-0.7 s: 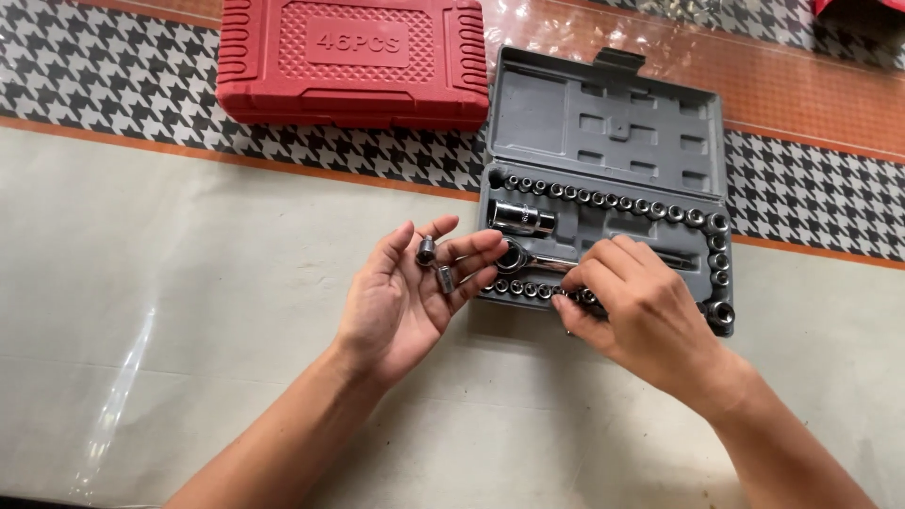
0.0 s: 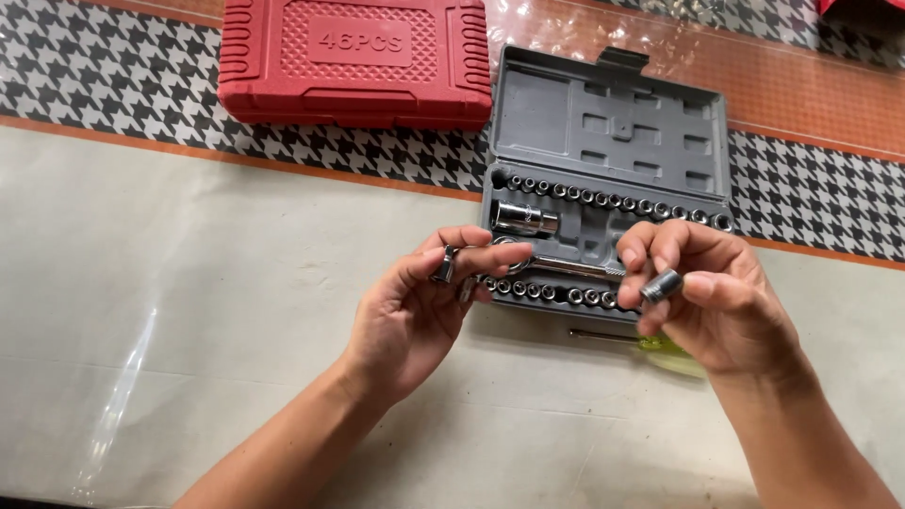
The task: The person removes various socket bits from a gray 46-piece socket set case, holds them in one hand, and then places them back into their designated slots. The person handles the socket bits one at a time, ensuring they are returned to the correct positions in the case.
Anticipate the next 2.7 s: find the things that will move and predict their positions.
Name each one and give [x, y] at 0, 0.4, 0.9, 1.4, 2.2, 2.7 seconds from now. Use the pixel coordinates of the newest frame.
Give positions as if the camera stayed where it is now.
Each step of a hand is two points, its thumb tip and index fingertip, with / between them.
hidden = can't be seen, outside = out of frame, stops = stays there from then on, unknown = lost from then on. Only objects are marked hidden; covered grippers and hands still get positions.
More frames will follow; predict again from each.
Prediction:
chrome stepped socket bit: [445, 264] [446, 267] [429, 261] stops
small chrome socket bit: [467, 288] [458, 304] [431, 302] [442, 296] stops
chrome socket bit: [660, 286] [614, 290] [566, 294] [548, 290] [601, 267] [552, 286]
left hand: [443, 257]/[481, 242] [443, 255]/[477, 252] [425, 250]/[457, 249] [425, 240]/[465, 243] stops
right hand: [683, 282]/[658, 273] [596, 285]/[579, 268] [573, 301]/[564, 293] [548, 300]/[546, 275] [612, 263]/[602, 257] [563, 302]/[557, 254]

